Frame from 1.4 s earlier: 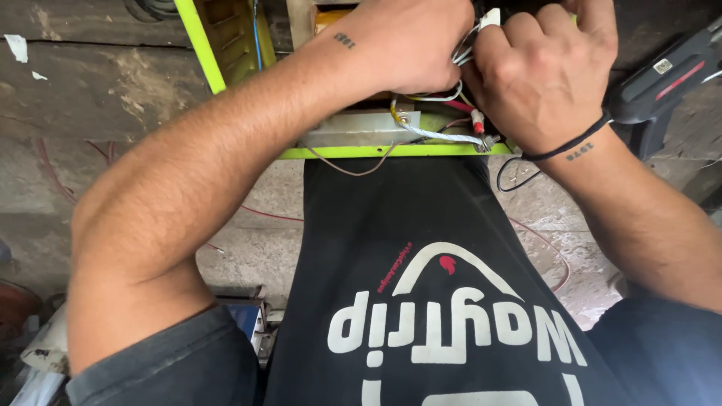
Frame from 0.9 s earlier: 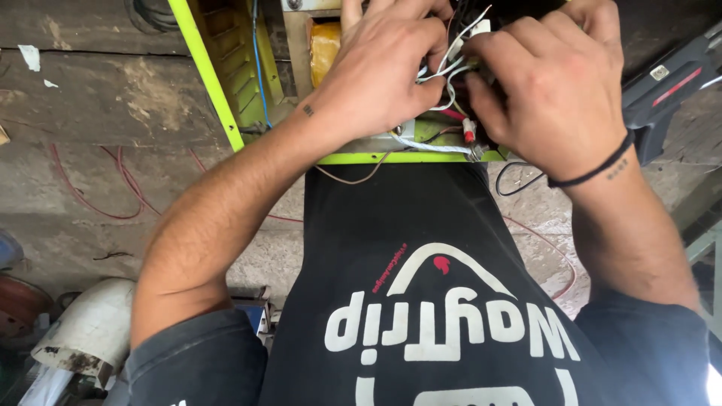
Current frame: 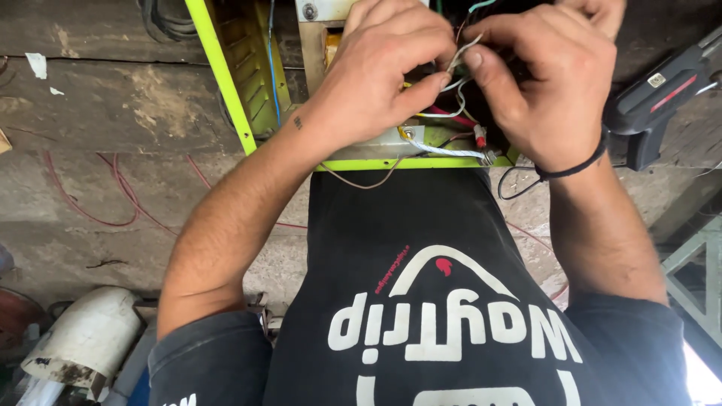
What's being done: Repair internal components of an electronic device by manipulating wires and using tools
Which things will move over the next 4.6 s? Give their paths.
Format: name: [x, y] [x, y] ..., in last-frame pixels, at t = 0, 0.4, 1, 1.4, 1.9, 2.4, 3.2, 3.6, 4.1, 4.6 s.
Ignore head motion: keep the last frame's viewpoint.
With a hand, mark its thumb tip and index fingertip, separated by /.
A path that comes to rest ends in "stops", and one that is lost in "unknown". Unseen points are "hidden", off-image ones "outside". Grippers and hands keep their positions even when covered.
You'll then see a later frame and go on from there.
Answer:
thin white wires: [461, 54] [454, 59] [457, 59] [466, 57] [467, 49] [472, 47] [469, 47] [463, 29] [469, 44] [475, 27]
left hand: [446, 76]/[437, 71] [461, 69]/[439, 66] [467, 74]/[455, 48] [461, 61]/[450, 61] [456, 61]/[443, 66] [465, 66]/[467, 52] [457, 33]/[474, 25] [476, 6]/outside [509, 5]/outside [501, 1]/outside
right hand: [467, 41]/[470, 37] [457, 46]/[465, 55] [474, 38]/[478, 47] [483, 31]/[486, 51] [482, 22]/[494, 43] [497, 25]/[501, 43] outside outside outside outside

